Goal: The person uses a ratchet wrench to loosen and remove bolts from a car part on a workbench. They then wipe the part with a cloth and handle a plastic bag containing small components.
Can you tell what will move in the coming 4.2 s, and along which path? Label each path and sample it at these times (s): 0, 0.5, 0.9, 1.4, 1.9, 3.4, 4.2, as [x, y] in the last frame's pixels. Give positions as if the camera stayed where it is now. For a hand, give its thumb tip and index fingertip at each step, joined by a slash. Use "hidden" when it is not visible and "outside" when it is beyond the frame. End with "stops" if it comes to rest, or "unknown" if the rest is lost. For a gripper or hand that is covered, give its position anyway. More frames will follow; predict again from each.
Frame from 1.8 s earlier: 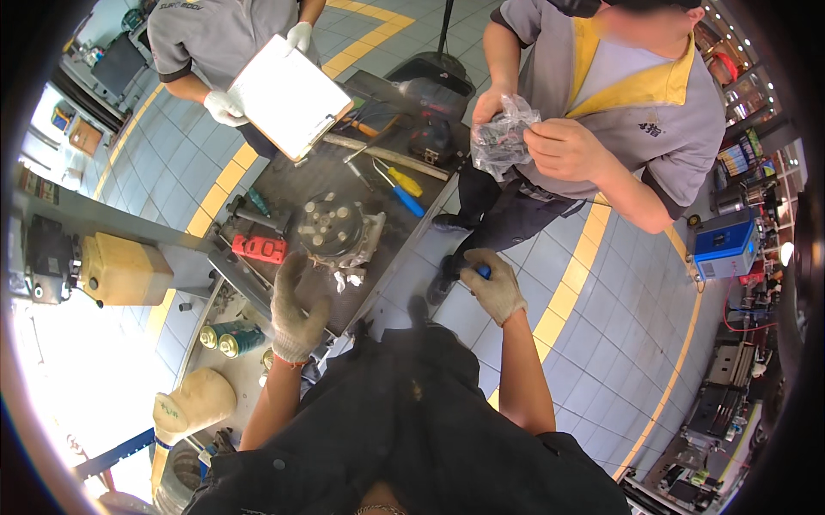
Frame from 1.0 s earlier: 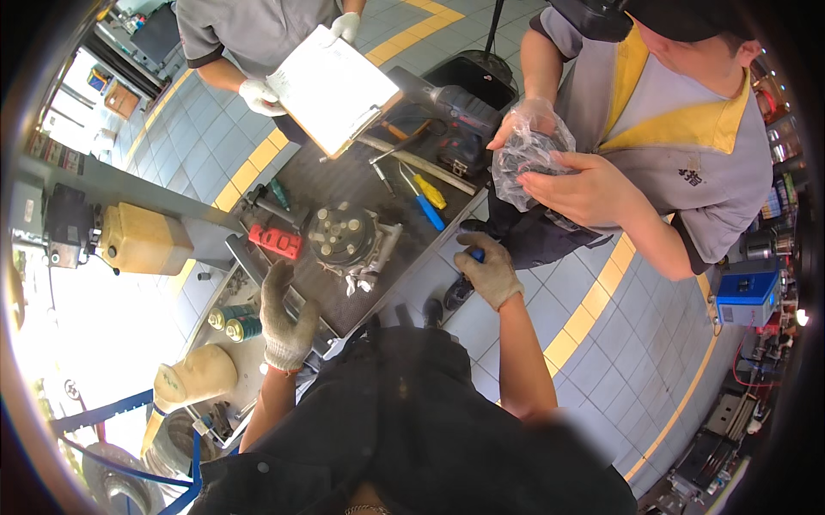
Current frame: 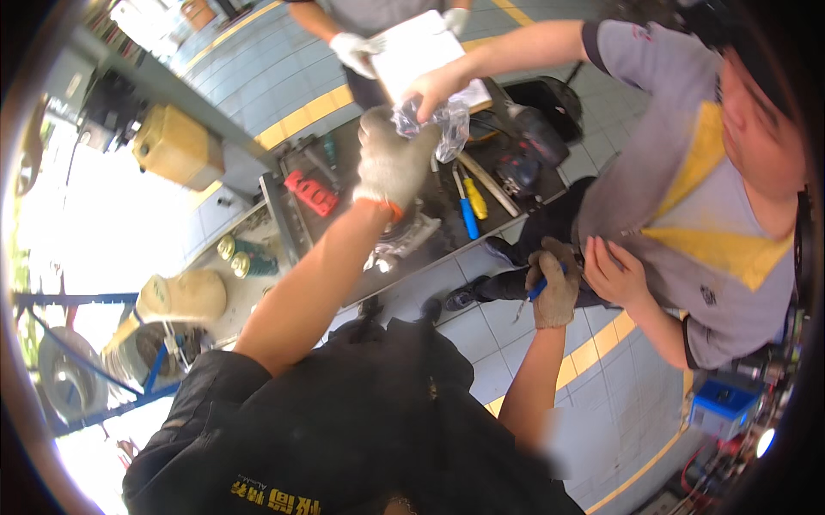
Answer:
blue-handled hook tool: [536, 290] [507, 276] [492, 327] [396, 197] [390, 194] [465, 259] [405, 245]
clear plastic bag: [438, 126] [416, 162] [419, 160] [341, 141] [363, 196] [380, 238] [355, 302]
black clutch coil with pink wire: [418, 120] [404, 154] [408, 160] [336, 152] [352, 210] [480, 191] [375, 194]
left hand: [434, 129]/[382, 118] [397, 167]/[381, 142] [410, 152]/[412, 152] [284, 157]/[350, 121] [312, 193]/[357, 164] [332, 211]/[360, 196] [340, 219]/[350, 154]
right hand: [545, 253]/[544, 241] [488, 271]/[490, 261] [489, 292]/[493, 283] [356, 194]/[358, 151] [355, 207]/[366, 183] [508, 193]/[489, 170] [376, 223]/[389, 159]

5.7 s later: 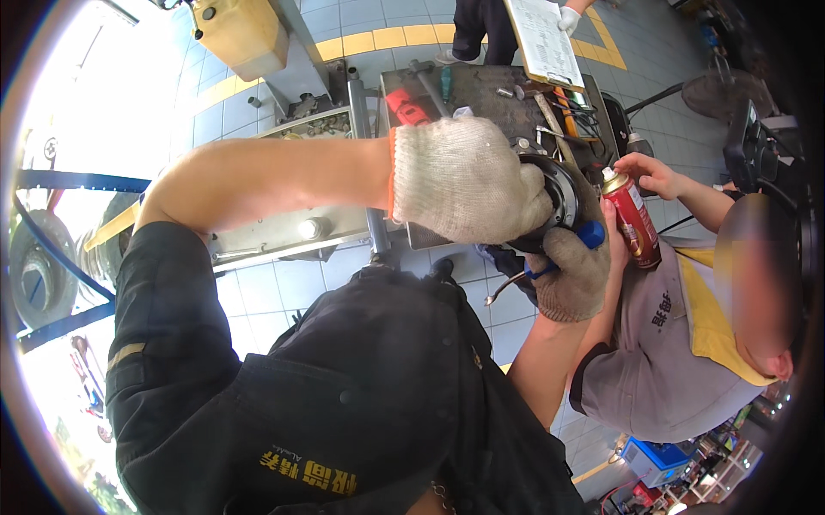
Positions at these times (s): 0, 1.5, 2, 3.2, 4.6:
blue-handled hook tool: [552, 260] [533, 253] [503, 236] [368, 214] [348, 209]
clear plastic bag: [499, 257] [407, 273] [411, 157] [301, 238] [324, 251]
black clutch coil with pink wire: [544, 201] [519, 196] [499, 183] [287, 202] [312, 221]
left hand: [502, 206]/[502, 192] [461, 169]/[492, 156] [357, 119]/[373, 131] [269, 223]/[296, 183] [335, 256]/[343, 199]
right hand: [551, 239]/[557, 160] [535, 223]/[536, 163] [510, 199]/[508, 149] [343, 233]/[336, 182] [326, 197]/[311, 189]

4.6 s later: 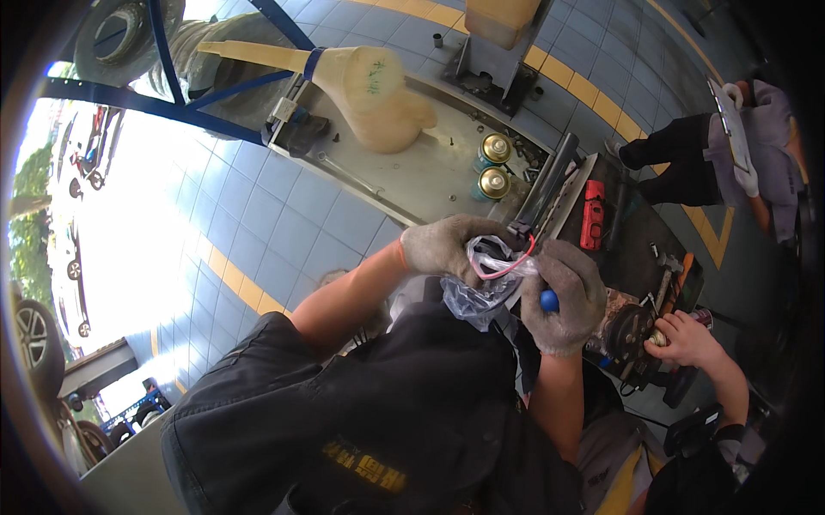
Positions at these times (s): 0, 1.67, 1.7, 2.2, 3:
blue-handled hook tool: [549, 301] [571, 372] [567, 370] [529, 404] hidden
clear plastic bag: [480, 290] [415, 173] stops
black clutch coil with pink wire: [490, 256] [414, 176] stops
red spray can with gold top: [659, 339] [659, 339] [659, 339] [659, 339] [483, 249]
left hand: [481, 297]/[511, 245] [389, 136]/[387, 145] [386, 138]/[384, 147] [500, 174]/[508, 165] [467, 250]/[492, 236]
right hand: [531, 264]/[539, 261] [563, 348]/[575, 342] [564, 357]/[576, 350] [541, 408]/[545, 403] [522, 411]/[529, 411]

